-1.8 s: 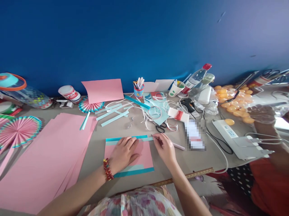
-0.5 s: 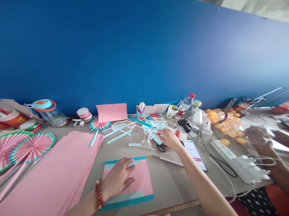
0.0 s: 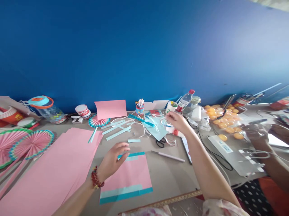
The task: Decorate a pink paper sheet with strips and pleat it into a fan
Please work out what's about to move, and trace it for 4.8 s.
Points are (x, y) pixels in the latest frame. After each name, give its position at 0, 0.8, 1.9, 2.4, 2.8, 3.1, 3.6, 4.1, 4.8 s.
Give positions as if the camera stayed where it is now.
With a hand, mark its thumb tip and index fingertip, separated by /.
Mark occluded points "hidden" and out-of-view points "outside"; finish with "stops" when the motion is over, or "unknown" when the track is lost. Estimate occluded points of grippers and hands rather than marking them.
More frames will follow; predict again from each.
roll of white double-sided tape: (166, 122) (143, 147) (144, 161) (146, 165) (145, 161) (144, 163) (144, 165) (158, 149) (152, 141)
small piece of white tape: hidden hidden hidden hidden hidden hidden hidden (142, 162) (139, 156)
left hand: (128, 153)/(131, 151) (135, 146)/(134, 151) (136, 158)/(135, 162) (134, 158)/(134, 163) (135, 154)/(135, 158) (134, 156)/(134, 160) (135, 159)/(136, 163) (132, 165)/(136, 166) (136, 155)/(135, 159)
right hand: (166, 118)/(166, 120) (152, 147)/(149, 147) (147, 161)/(148, 162) (146, 161)/(147, 162) (150, 161)/(146, 156) (147, 162)/(146, 162) (147, 161)/(147, 165) (162, 148)/(160, 146) (148, 146)/(145, 146)

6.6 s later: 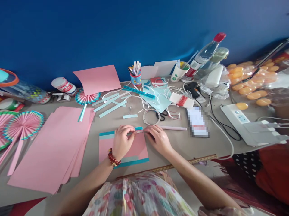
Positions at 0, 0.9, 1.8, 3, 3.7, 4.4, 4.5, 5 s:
pink sheet with blue border strips: (124, 148) (124, 148) (124, 148) (118, 148) stops
roll of white double-sided tape: (152, 117) (152, 117) (152, 117) (152, 117) (144, 116) (139, 126) (138, 125) (140, 133)
small piece of white tape: (140, 131) (138, 132) (137, 133) (130, 136) stops
left hand: (136, 131)/(135, 133) (135, 132)/(135, 134) (133, 133)/(133, 133) (129, 144)/(132, 136) (134, 121)/(137, 118) (130, 130)/(131, 132) (129, 131)/(130, 134) (131, 140)/(134, 142)
right hand: (147, 133)/(144, 133) (147, 135)/(140, 133) (147, 136)/(141, 134) (148, 135)/(142, 130) (147, 125)/(145, 126) (143, 131)/(144, 133) (143, 131)/(144, 133) (143, 131)/(144, 135)

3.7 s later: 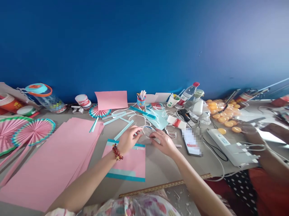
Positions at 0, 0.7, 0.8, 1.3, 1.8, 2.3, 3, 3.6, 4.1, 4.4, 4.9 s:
roll of white double-sided tape: (148, 131) (145, 139) (145, 138) (147, 144) (157, 131) (155, 133) stops
small piece of white tape: hidden hidden hidden hidden (137, 147) (138, 149) (143, 160) (142, 172) stops
left hand: (142, 134)/(144, 131) (140, 140)/(141, 141) (140, 140)/(141, 143) (142, 147)/(145, 148) (134, 143)/(133, 146) (134, 148)/(133, 150) (130, 176)/(137, 162) (132, 178)/(139, 171) (133, 178)/(140, 171) stops
right hand: (152, 139)/(150, 139) (149, 143)/(150, 144) (150, 142)/(150, 144) (150, 142)/(151, 146) (154, 137)/(153, 137) (142, 150)/(143, 151) (148, 160)/(149, 164) (148, 169)/(148, 173) stops

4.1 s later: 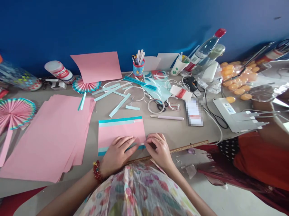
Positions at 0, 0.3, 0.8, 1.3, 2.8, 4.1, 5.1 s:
pink sheet with blue border strips: (121, 135) (121, 135) (121, 135) (121, 135) (124, 135) (120, 147) (122, 144)
left hand: (132, 151)/(140, 145) (133, 151)/(141, 145) (134, 151)/(142, 144) (133, 151)/(141, 144) (130, 125)/(132, 117) (130, 128)/(131, 125) (129, 126)/(124, 129)
right hand: (147, 142)/(147, 146) (147, 142)/(147, 145) (148, 142)/(148, 145) (150, 141)/(149, 145) (141, 123)/(137, 119) (135, 109)/(135, 108) (134, 124)/(132, 125)

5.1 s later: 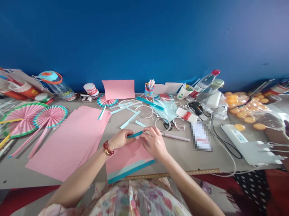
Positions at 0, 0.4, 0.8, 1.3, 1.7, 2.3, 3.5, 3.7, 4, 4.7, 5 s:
right hand: (142, 137)/(141, 138) (140, 140)/(138, 141) (140, 140)/(138, 141) (140, 140)/(138, 141) (139, 140)/(139, 141) (141, 140)/(140, 142) stops

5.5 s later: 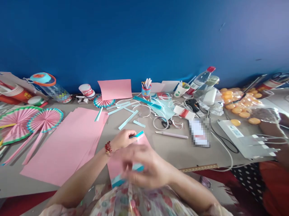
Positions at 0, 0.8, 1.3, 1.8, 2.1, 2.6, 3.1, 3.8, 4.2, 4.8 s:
left hand: (136, 138)/(132, 140) (138, 138)/(132, 140) (138, 139)/(133, 140) (139, 139)/(133, 140) (138, 137)/(131, 138) (139, 138)/(135, 141) (138, 138)/(136, 141) (137, 137)/(137, 138) (133, 132)/(137, 128) (132, 141)/(136, 138)
right hand: (125, 169)/(115, 158) (143, 141)/(141, 141) (143, 141)/(142, 142) (138, 147)/(132, 141) (130, 169)/(125, 171) (144, 142)/(141, 141) (144, 142)/(141, 141) (152, 141)/(151, 143) (164, 140)/(163, 144) (156, 138)/(155, 139)

